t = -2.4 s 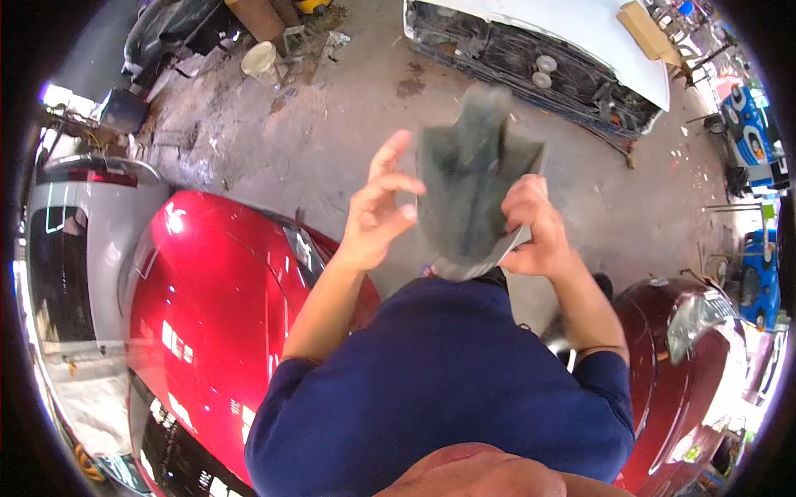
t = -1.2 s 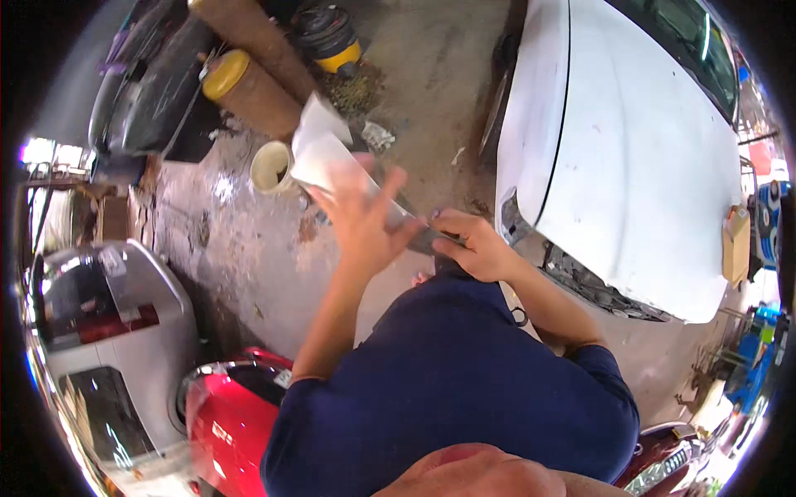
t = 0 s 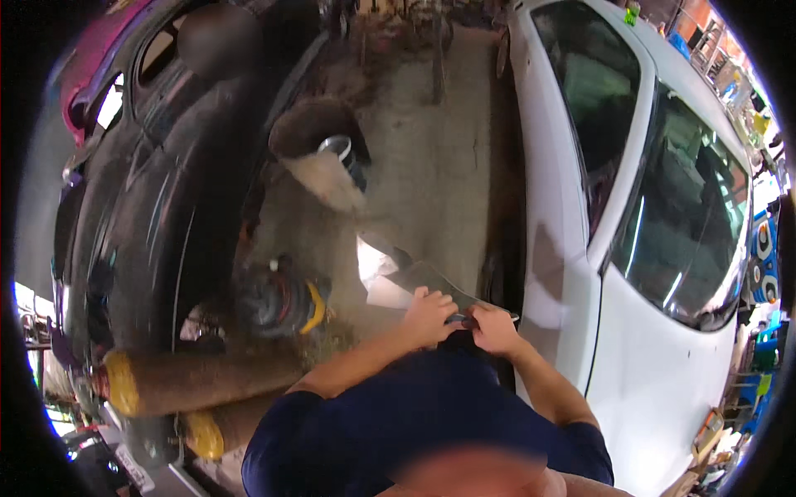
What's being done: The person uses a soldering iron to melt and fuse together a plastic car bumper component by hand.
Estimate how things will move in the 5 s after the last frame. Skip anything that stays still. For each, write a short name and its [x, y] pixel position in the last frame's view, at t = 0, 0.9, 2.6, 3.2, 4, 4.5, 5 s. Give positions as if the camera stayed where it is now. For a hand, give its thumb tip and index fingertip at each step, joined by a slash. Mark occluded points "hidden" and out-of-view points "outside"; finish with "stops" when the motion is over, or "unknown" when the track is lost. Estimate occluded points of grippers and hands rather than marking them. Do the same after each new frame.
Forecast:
gray plastic bumper piece: [410, 281] [367, 83] [342, 15] [352, 3] [464, 59] [624, 56] [688, 79]
green-handled soldering iron: hidden hidden hidden outside [478, 100] [522, 146] [530, 166]
left hand: [458, 329]/[448, 314] [376, 119]/[373, 118] [347, 24]/[357, 22] [366, 7]/[372, 6] [448, 68]/[451, 76] [630, 59]/[632, 68] [686, 86]/[684, 90]
right hand: [472, 327]/[473, 319] [417, 102]/[413, 97] unknown

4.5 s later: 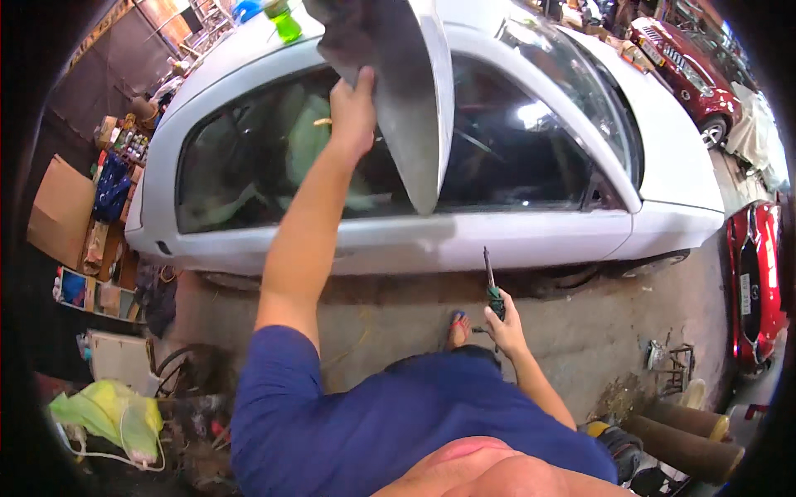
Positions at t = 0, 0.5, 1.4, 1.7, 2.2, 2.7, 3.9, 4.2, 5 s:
gray plastic bumper piece: [404, 81] outside outside stops
green-handled soldering iron: [495, 298] [527, 288] [511, 211] [492, 198] [512, 219] [525, 236] [567, 341] [586, 281] [242, 427]
left hand: [369, 74]/[371, 80] [373, 2]/[375, 10] [319, 27]/[328, 47] [493, 233]/[501, 226] [501, 251]/[518, 241] [512, 241]/[513, 257] [548, 345]/[569, 347] [587, 278]/[597, 281] [210, 453]/[221, 443]
right hand: [487, 314]/[493, 297] [526, 307]/[531, 289] [500, 240]/[519, 216] [484, 248]/[511, 213] [508, 278]/[507, 270] [514, 282]/[506, 289] [541, 358]/[548, 348] [551, 348]/[545, 334] [502, 275]/[512, 273]

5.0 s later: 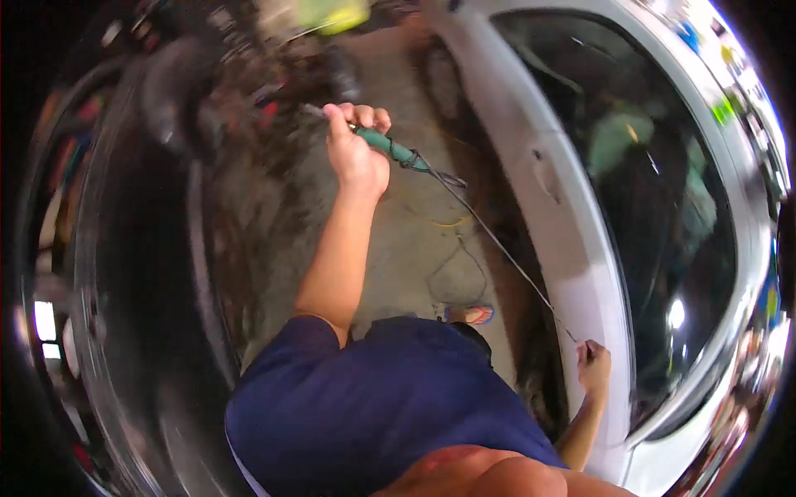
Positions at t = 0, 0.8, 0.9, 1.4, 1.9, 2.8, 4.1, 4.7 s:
green-handled soldering iron: [377, 140] [227, 250] [293, 235] [322, 237] [225, 228] [429, 192] hidden hidden
left hand: [326, 110]/[353, 120] [220, 232]/[226, 230] [298, 232]/[303, 229] [325, 240]/[335, 239] [228, 230]/[240, 223] [411, 203]/[413, 186] [425, 158]/[427, 152] [404, 168]/[402, 156]
right hand: [597, 345]/[596, 352] [628, 246]/[633, 237] [598, 193]/[602, 181] outside outside [410, 202]/[421, 179] [469, 365]/[464, 367] [380, 365]/[376, 368]

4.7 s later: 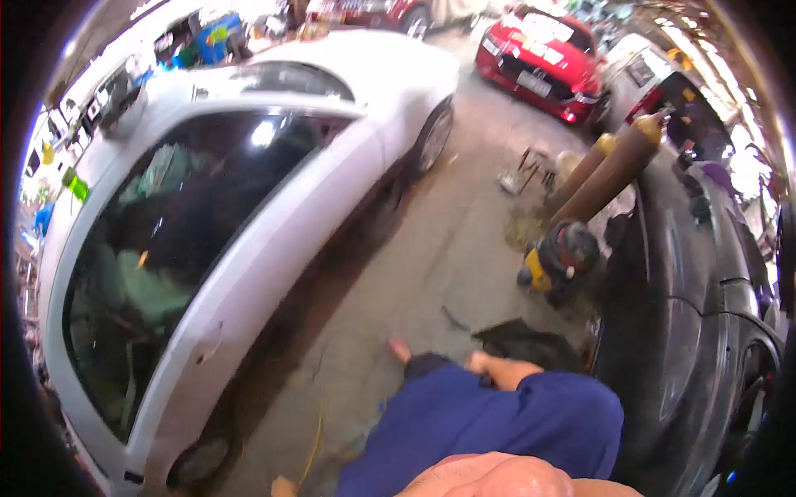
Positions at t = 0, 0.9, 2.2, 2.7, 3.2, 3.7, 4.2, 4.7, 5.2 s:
small thin metal wire: hidden hidden hidden [177, 163] [382, 119] [490, 160] hidden hidden hidden
left hand: [300, 469]/[293, 476] [377, 368]/[389, 388] [148, 146]/[147, 145] [187, 172]/[182, 171] [375, 126]/[365, 126] [383, 104]/[372, 100] [437, 121]/[431, 127] [445, 121]/[439, 127] [480, 49]/[481, 58]
right hand: [464, 367]/[470, 367] [483, 318]/[484, 328] [455, 267]/[461, 276] [437, 190]/[441, 193] [393, 121]/[392, 126] [494, 154]/[496, 165] [516, 157]/[515, 159] [520, 130]/[520, 139] [490, 54]/[487, 55]

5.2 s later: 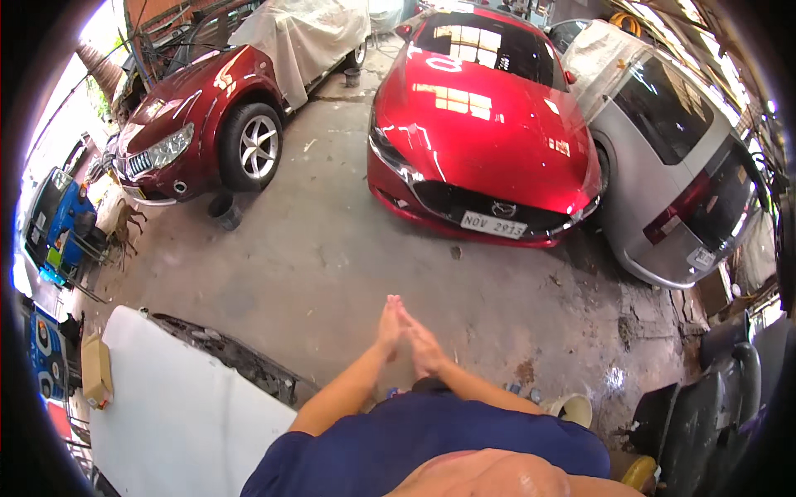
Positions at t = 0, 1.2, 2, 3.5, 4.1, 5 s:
left hand: [387, 300]/[395, 300] [248, 195]/[265, 205] [228, 131]/[226, 130] [257, 46]/[257, 42] [277, 63]/[278, 60] [277, 64]/[279, 62]
right hand: [416, 328]/[409, 312] [272, 208]/[265, 205] [280, 126]/[286, 135] [298, 111]/[299, 115] [304, 102]/[305, 106] [301, 95]/[301, 95]

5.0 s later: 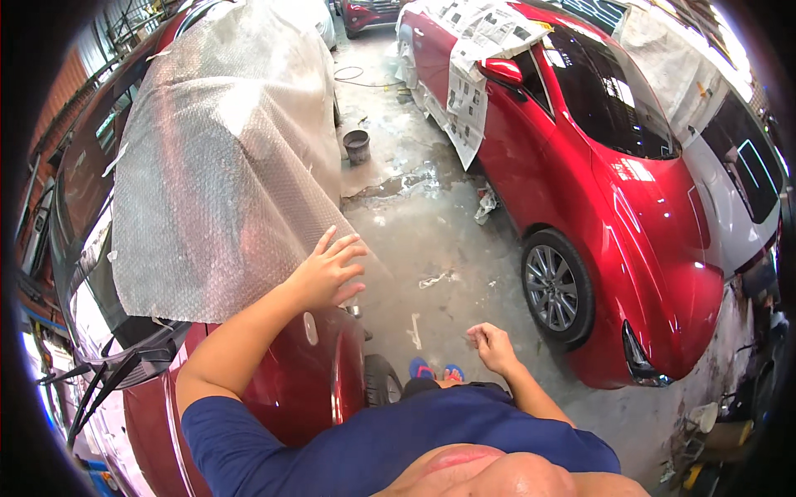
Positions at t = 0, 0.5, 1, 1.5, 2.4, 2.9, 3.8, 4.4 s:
left hand: [361, 289]/[359, 277] [359, 292]/[356, 279] [356, 290]/[352, 276] [389, 323]/[396, 299] [379, 284]/[370, 287] [388, 305]/[380, 313] [384, 338]/[379, 321] [382, 316]/[379, 311]
right hand: [477, 338]/[472, 335] [442, 315]/[423, 306] [423, 406]/[414, 423] [398, 325]/[400, 334] [385, 277]/[374, 287] [388, 307]/[387, 298] [390, 327]/[387, 325] [389, 299]/[385, 320]

